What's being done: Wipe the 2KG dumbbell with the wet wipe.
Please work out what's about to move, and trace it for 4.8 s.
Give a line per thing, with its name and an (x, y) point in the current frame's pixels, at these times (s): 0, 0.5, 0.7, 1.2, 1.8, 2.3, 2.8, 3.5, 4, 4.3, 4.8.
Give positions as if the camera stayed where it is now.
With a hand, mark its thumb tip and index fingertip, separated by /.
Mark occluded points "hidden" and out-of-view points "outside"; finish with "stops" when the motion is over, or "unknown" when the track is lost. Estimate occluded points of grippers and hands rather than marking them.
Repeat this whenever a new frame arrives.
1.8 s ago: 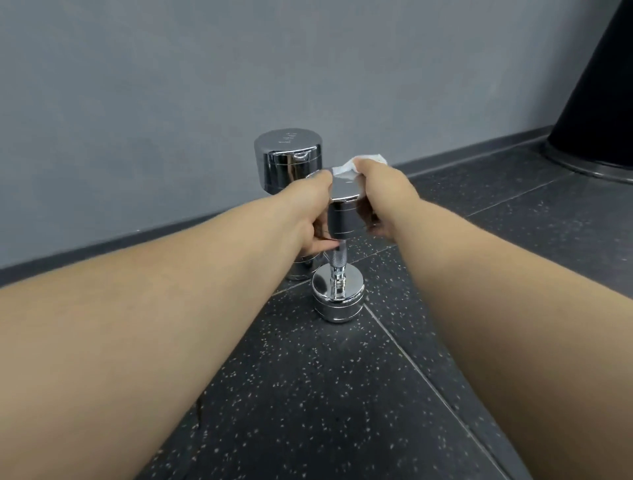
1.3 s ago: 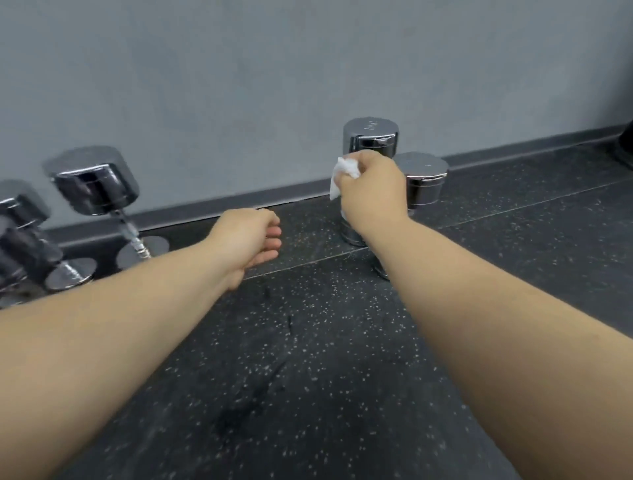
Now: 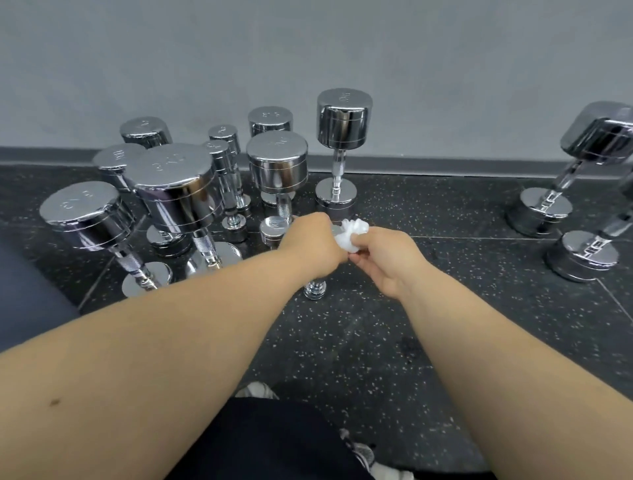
white wet wipe: (350, 235) (419, 249) (397, 250) (397, 258) (374, 298) (404, 271) (406, 302) (431, 311) (414, 311) (424, 304) (384, 268)
small chrome dumbbell: (318, 265) (404, 286) (396, 286) (387, 285) (418, 285) (417, 303) (415, 328) (405, 330) (397, 335) (408, 343) (384, 322)
left hand: (344, 253)/(333, 238) (429, 274)/(431, 236) (402, 244)/(397, 241) (381, 257)/(407, 248) (425, 188)/(440, 205) (408, 230)/(417, 234) (395, 290)/(424, 270) (432, 276)/(403, 286) (401, 285)/(383, 316) (433, 292)/(414, 286) (389, 264)/(378, 275)
right hand: (351, 242)/(345, 232) (418, 262)/(424, 246) (404, 292)/(395, 252) (376, 282)/(375, 283) (403, 282)/(416, 316) (395, 276)/(404, 300) (386, 298)/(398, 321) (391, 319)/(392, 316) (386, 330)/(391, 338) (391, 317)/(390, 325) (359, 316)/(374, 328)

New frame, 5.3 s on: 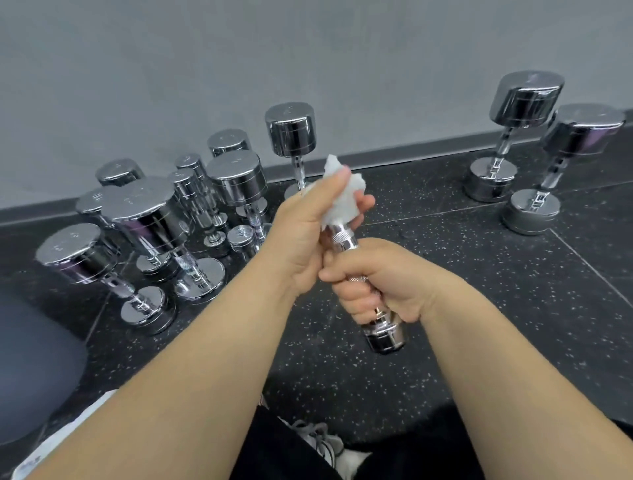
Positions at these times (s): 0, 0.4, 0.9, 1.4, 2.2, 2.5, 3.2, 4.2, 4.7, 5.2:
white wet wipe: (342, 196) (330, 200) (343, 221) (333, 201) (331, 153) (312, 161) (353, 197) (380, 230) (387, 271) (405, 284)
small chrome dumbbell: (358, 272) (355, 265) (333, 248) (325, 220) (330, 197) (324, 205) (346, 208) (400, 243) (407, 245) (411, 251)
left hand: (359, 172)/(354, 183) (313, 178)/(339, 187) (338, 182)/(336, 190) (330, 163)/(337, 183) (314, 148)/(336, 157) (315, 151)/(331, 154) (366, 197)/(361, 224) (374, 209)/(387, 252) (406, 243)/(395, 303) (425, 285)/(420, 328)
right hand: (321, 280)/(347, 269) (331, 281)/(349, 274) (318, 268)/(313, 261) (367, 218)/(349, 233) (348, 218)/(341, 224) (353, 224)/(347, 229) (405, 142)/(381, 173) (426, 173)/(442, 203) (432, 169)/(436, 200) (431, 165)/(434, 185)

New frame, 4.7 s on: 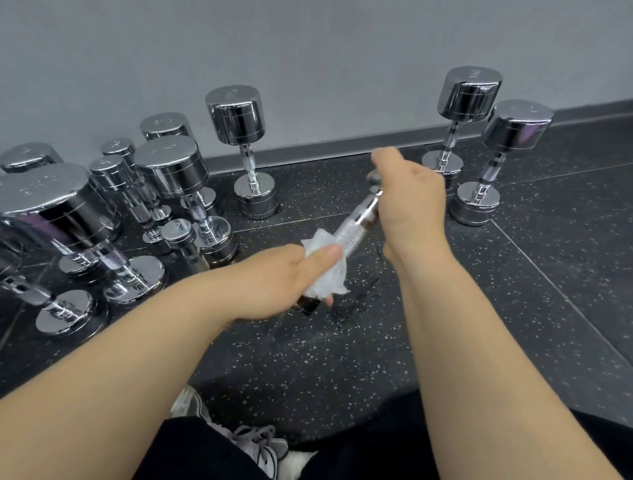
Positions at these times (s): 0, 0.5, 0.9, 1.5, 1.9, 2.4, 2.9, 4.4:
white wet wipe: (325, 265) (342, 279) (322, 275) (204, 152) (285, 173) (301, 170) (316, 226) (302, 240)
small chrome dumbbell: (347, 238) (351, 244) (329, 247) (306, 205) (291, 208) (289, 210) (311, 244) (312, 293)
left hand: (342, 236)/(337, 299) (360, 280)/(359, 323) (356, 293)/(340, 319) (224, 154)/(245, 168) (289, 157)/(307, 180) (324, 154)/(341, 183) (334, 217)/(324, 227) (300, 237)/(310, 249)
right hand: (372, 158)/(374, 191) (370, 153)/(372, 175) (356, 166)/(356, 187) (339, 206)/(336, 223) (287, 260)/(290, 261) (266, 277)/(255, 280) (288, 284)/(293, 273) (312, 246)/(312, 230)

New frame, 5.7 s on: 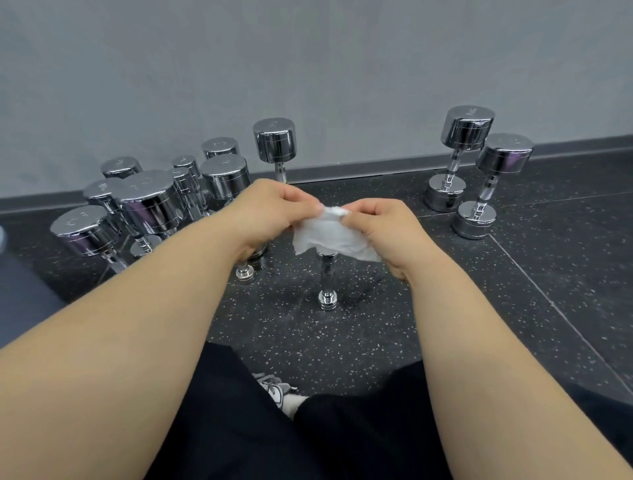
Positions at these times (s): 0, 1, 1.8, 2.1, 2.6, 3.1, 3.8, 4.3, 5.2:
white wet wipe: (332, 236) (326, 255) (328, 252) (322, 247) (328, 254) (325, 255) (323, 280) (324, 246) (316, 251)
left hand: (318, 211)/(322, 207) (329, 269)/(330, 266) (332, 270)/(334, 261) (318, 270)/(330, 246) (321, 266)/(331, 240) (311, 241)/(318, 234) (332, 234)/(324, 248) (336, 242)/(334, 222) (300, 243)/(299, 246)
right hand: (346, 216)/(336, 218) (319, 260)/(312, 238) (333, 239)/(319, 239) (329, 255)/(320, 231) (337, 253)/(332, 250) (321, 276)/(323, 259) (322, 276)/(317, 274) (320, 270)/(319, 269) (308, 274)/(311, 271)

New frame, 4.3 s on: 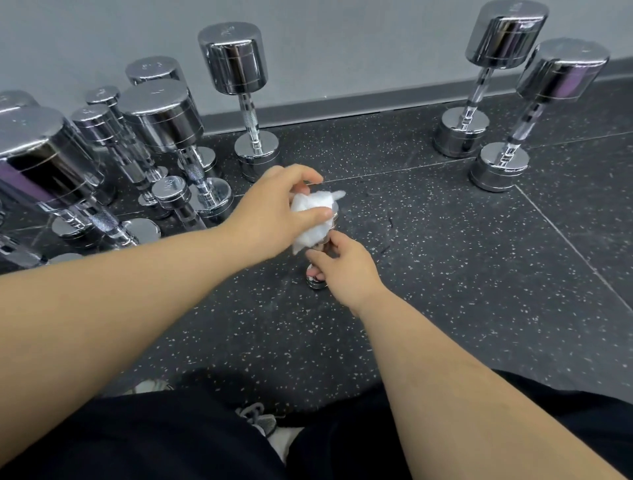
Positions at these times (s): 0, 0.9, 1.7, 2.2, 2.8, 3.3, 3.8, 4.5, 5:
white wet wipe: (314, 218) (302, 222) (374, 185) (494, 180) (472, 185) (208, 208) (174, 232) (323, 226) (318, 215)
small chrome dumbbell: (318, 252) (303, 247) (417, 194) (535, 181) (527, 182) stops
small chrome dumbbell: (186, 213) (186, 213) (186, 213) (186, 213) (186, 213) (186, 213) (179, 221) (319, 255) (317, 255)
left hand: (330, 212)/(326, 180) (280, 212)/(278, 217) (374, 149)/(375, 183) (502, 153)/(487, 183) (478, 159)/(462, 189) (193, 174)/(196, 210) (145, 214)/(162, 188) (304, 189)/(309, 223) (304, 210)/(299, 212)
right hand: (310, 248)/(308, 247) (294, 254)/(297, 248) (406, 190)/(412, 191) (524, 176)/(531, 171) (508, 219)/(513, 219) (280, 222)/(282, 212) (173, 223)/(175, 200) (312, 242)/(305, 243) (305, 246)/(303, 249)

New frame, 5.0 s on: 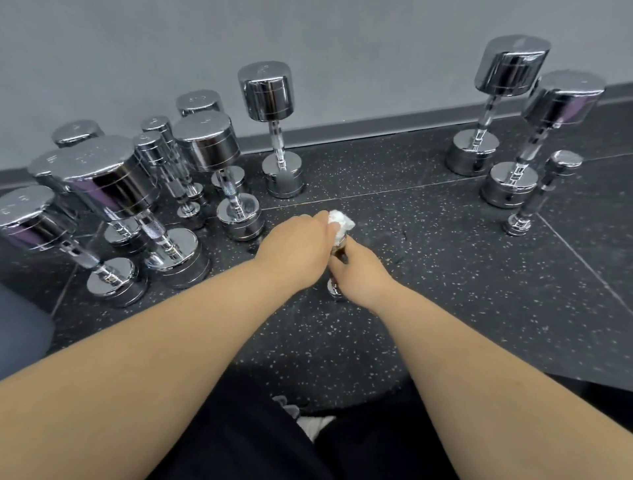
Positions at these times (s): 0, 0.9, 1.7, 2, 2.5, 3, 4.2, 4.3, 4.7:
white wet wipe: (339, 227) (355, 232) (333, 242) (344, 216) (345, 228) (341, 245) (326, 218) (314, 207) (289, 186)
small chrome dumbbell: (338, 261) (343, 261) (337, 257) (339, 258) (341, 256) (340, 255) (334, 248) (333, 248) (309, 242)
left hand: (327, 222)/(322, 223) (344, 224)/(355, 219) (349, 246)/(339, 211) (348, 212)/(333, 234) (343, 223)/(358, 207) (345, 206)/(321, 225) (307, 190)/(303, 234) (293, 190)/(305, 228) (285, 156)/(293, 173)
right hand: (327, 253)/(325, 256) (333, 254)/(332, 258) (338, 259)/(330, 251) (325, 251)/(324, 250) (323, 243)/(328, 247) (328, 249)/(323, 249) (318, 257)/(326, 261) (321, 255)/(334, 261) (289, 240)/(304, 258)

